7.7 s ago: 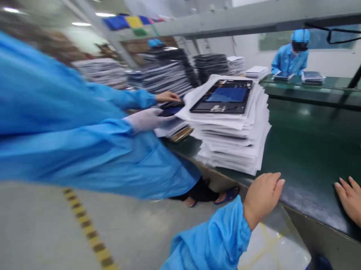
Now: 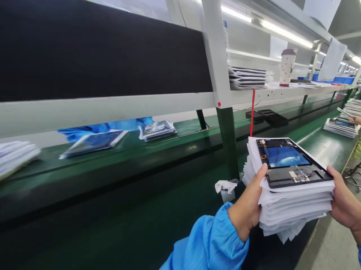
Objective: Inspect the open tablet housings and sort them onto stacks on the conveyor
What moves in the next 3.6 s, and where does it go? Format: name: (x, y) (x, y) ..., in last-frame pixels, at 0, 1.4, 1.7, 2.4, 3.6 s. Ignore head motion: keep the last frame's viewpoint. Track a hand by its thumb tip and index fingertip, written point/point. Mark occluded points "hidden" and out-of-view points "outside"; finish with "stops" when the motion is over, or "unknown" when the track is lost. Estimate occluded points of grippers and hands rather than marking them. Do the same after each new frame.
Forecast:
bundle of tablet housings with white separator sheets: (290, 178) outside outside outside outside
right hand: (322, 168)/(304, 173) outside outside outside outside

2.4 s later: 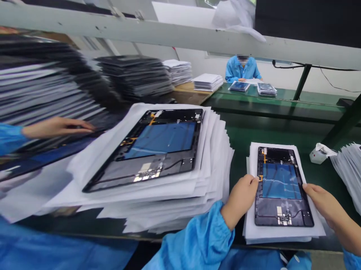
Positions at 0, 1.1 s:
left hand: (256, 177)/(257, 186) (254, 166)/(256, 175)

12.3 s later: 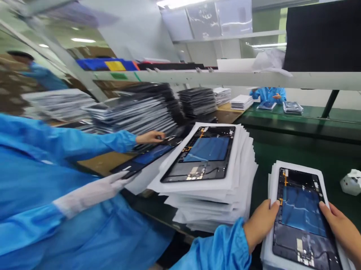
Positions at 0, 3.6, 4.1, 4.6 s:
bundle of tablet housings with white separator sheets: (301, 218) hidden (295, 207) (299, 213)
black open tablet housing with blue film: (203, 153) (218, 142) (202, 146) (205, 145)
left hand: (278, 201)/(278, 207) (199, 127)/(202, 141) (187, 126)/(196, 133) (279, 201)/(281, 209)

